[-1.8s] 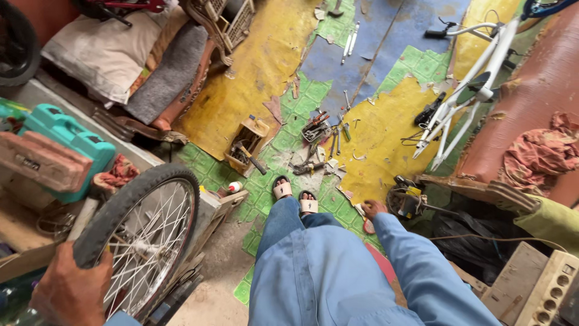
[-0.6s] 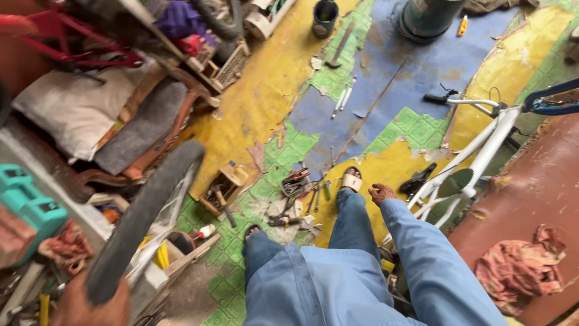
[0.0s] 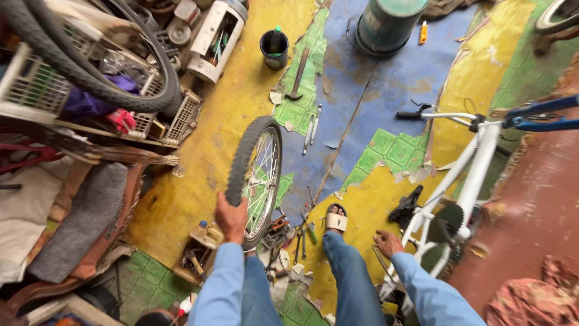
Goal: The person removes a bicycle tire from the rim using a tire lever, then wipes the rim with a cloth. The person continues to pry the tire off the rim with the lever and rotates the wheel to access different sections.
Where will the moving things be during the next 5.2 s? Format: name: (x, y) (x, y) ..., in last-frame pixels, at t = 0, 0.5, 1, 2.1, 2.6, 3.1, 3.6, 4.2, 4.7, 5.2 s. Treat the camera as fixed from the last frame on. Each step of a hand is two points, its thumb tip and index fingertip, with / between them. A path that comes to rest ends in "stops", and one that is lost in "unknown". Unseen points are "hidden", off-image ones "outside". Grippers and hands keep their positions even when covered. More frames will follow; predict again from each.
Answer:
bicycle wheel with black tire: (256, 181) (255, 166) (255, 163) (257, 167) (264, 178) (255, 183) outside outside outside outside
flat metal tire lever: (316, 125) (316, 125) (316, 125) (316, 138) (334, 193) (326, 188) (312, 202) (213, 311) (202, 302) outside
flat metal tire lever: (308, 133) (308, 133) (308, 133) (314, 137) (332, 194) (323, 192) (309, 213) (209, 324) (197, 313) outside
left hand: (246, 195)/(233, 194) (252, 182)/(237, 178) (256, 188)/(241, 182) (258, 187)/(244, 182) (279, 189)/(266, 178) (260, 214)/(247, 206) outside outside outside outside
right hand: (367, 232)/(372, 225) (331, 187)/(335, 183) (308, 129)/(315, 126) (306, 140)/(309, 147) (328, 202)/(331, 201) (332, 200)/(333, 207) (306, 211)/(308, 210) (226, 321)/(241, 322) (214, 312)/(226, 311) outside

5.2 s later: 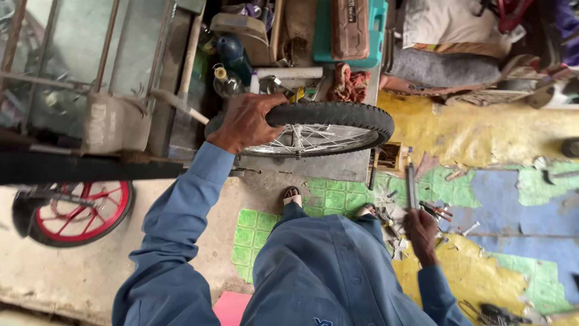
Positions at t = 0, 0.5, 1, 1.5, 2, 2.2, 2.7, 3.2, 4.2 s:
bicycle wheel with black tire: (300, 129) (316, 133) (320, 130) (313, 122) stops
flat metal tire lever: (413, 192) (362, 164) (352, 158) (354, 150) (390, 147) (390, 142) (412, 142) (395, 166) (366, 141)
flat metal tire lever: (409, 192) (363, 162) (363, 155) (355, 159) (362, 154) stops
left hand: (282, 126)/(286, 100) (308, 142)/(308, 116) (315, 125)/(309, 94) (307, 114)/(301, 92) (304, 105)/(296, 86) (316, 105)/(300, 84) (324, 96)/(302, 94) (331, 100)/(310, 97) (326, 89)/(306, 90)
right hand: (411, 209)/(404, 213) (362, 169)/(356, 180) (349, 163)/(348, 166) (352, 149)/(348, 154) (384, 154)/(378, 155) (380, 155)/(375, 152) (379, 137)/(374, 134) (374, 133)/(373, 119) (363, 160)/(363, 126)

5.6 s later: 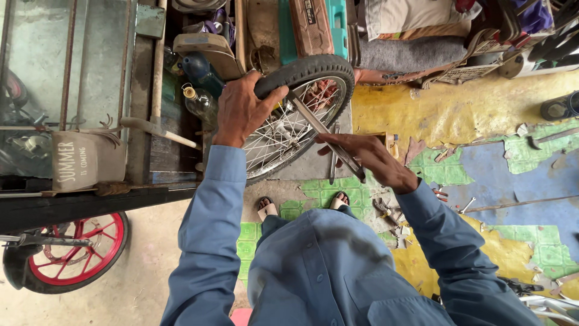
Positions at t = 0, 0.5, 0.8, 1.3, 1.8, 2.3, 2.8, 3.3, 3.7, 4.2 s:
flat metal tire lever: (326, 134) (297, 122) (288, 123) (295, 112) (309, 96) (281, 116) (285, 134) (278, 132) (273, 131) (273, 129)
flat metal tire lever: (334, 158) (334, 158) (334, 158) (334, 158) (334, 158) (334, 158) (334, 158) (334, 152) (331, 147) (350, 118)
left hand: (286, 90)/(265, 94) (285, 90)/(262, 88) (283, 102)/(257, 77) (269, 108)/(248, 82) (270, 109)/(254, 91) (279, 104)/(251, 73) (290, 109)/(264, 81) (280, 112)/(254, 92) (274, 112)/(247, 93) (275, 107)/(248, 83)
right hand: (356, 163)/(323, 136) (301, 145)/(299, 139) (290, 139)/(295, 138) (305, 126)/(300, 130) (323, 106)/(337, 110) (282, 134)/(280, 135) (336, 132)/(336, 133) (339, 154)/(327, 149) (336, 155)/(339, 153) (368, 132)/(363, 134)

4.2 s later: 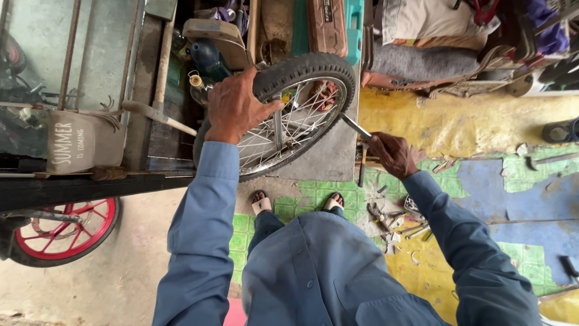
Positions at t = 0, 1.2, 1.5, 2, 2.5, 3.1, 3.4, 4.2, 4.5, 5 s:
bicycle wheel with black tire: (279, 118) (277, 126) (280, 127) (276, 121) (274, 116) (272, 115) (268, 117) (270, 122) (272, 123) (267, 119)
flat metal tire lever: (278, 127) (282, 142) (285, 143) (277, 133) (273, 127) (271, 126) (264, 129) stops
flat metal tire lever: (362, 131) (332, 78) (331, 82) (320, 83) (334, 91) (312, 101) (299, 121) (350, 90) (342, 80) (342, 94)
left hand: (282, 104)/(257, 77) (288, 124)/(269, 100) (294, 126)/(274, 100) (280, 112)/(258, 91) (276, 103)/(252, 75) (271, 102)/(248, 71) (264, 109)/(245, 62) (262, 116)/(243, 76) (262, 117)/(246, 76) (262, 108)/(240, 71)
right hand: (373, 139)/(368, 140) (392, 78)/(377, 65) (396, 80)/(384, 70) (362, 95)/(360, 87) (348, 97)/(348, 106) (320, 112)/(321, 112) (304, 127)/(312, 119) (358, 85)/(359, 84) (363, 78)/(361, 71) (363, 95)/(369, 95)

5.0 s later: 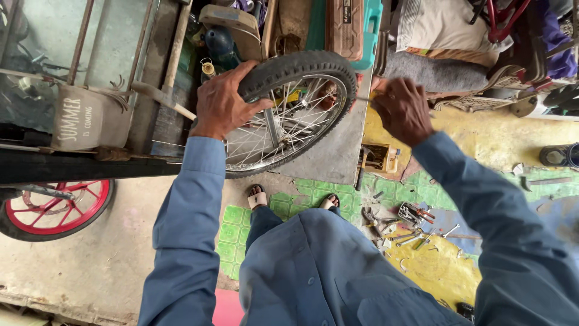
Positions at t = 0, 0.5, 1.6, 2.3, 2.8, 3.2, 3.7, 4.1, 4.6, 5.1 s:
bicycle wheel with black tire: (276, 115) (272, 115) (278, 126) (276, 134) (279, 137) (282, 137) (282, 135) (277, 130) (270, 128) (266, 127)
flat metal tire lever: (271, 127) (260, 125) (267, 141) (270, 153) (273, 158) (275, 159) (276, 157) (267, 147) (261, 150) hidden
flat metal tire lever: (369, 101) (375, 151) (373, 96) (376, 94) (380, 100) (381, 101) (383, 104) (375, 99) (367, 100) (355, 102)
left hand: (273, 104)/(254, 63) (252, 104)/(234, 67) (263, 122)/(251, 84) (267, 139)/(259, 108) (270, 148)/(264, 114) (275, 146)/(270, 115) (276, 142)/(269, 112) (267, 135)/(251, 95) (307, 106)/(289, 73) (303, 104)/(295, 68)
right hand: (374, 101)/(380, 101) (386, 158)/(372, 152) (387, 98)/(379, 93) (398, 94)/(389, 94) (406, 100)/(405, 100) (408, 104)/(403, 98) (403, 106)/(401, 98) (389, 106)/(397, 100) (380, 107)/(388, 98) (370, 108)/(380, 99)

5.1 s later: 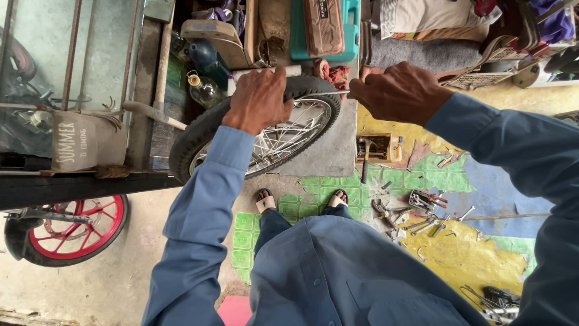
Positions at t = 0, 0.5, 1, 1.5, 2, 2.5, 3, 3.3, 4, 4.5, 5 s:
bicycle wheel with black tire: (257, 129) (256, 133) (257, 131) (256, 126) (261, 125) (260, 123) (255, 124) (255, 126) (289, 117) (279, 113) (281, 112)
flat metal tire lever: (339, 93) (334, 94) (329, 96) (321, 121) (318, 125) (307, 121) (333, 115) (363, 135) (379, 68) (346, 69) (347, 102)
left hand: (290, 102)/(278, 68) (287, 104)/(275, 86) (287, 101)/(276, 83) (272, 101)/(284, 65) (285, 99)/(297, 65) (282, 103)/(294, 64) (280, 107)/(274, 72) (281, 108)/(282, 75) (267, 119)/(254, 88) (289, 92)/(270, 68) (292, 87)/(282, 67)
right hand: (354, 97)/(363, 87) (353, 94)/(360, 84) (344, 99)/(350, 89) (334, 133)/(334, 129) (327, 144)/(328, 142) (302, 132)/(306, 125) (349, 124)/(350, 119) (341, 141)/(354, 121) (356, 94)/(363, 77) (344, 90)/(348, 67) (352, 115)/(358, 107)

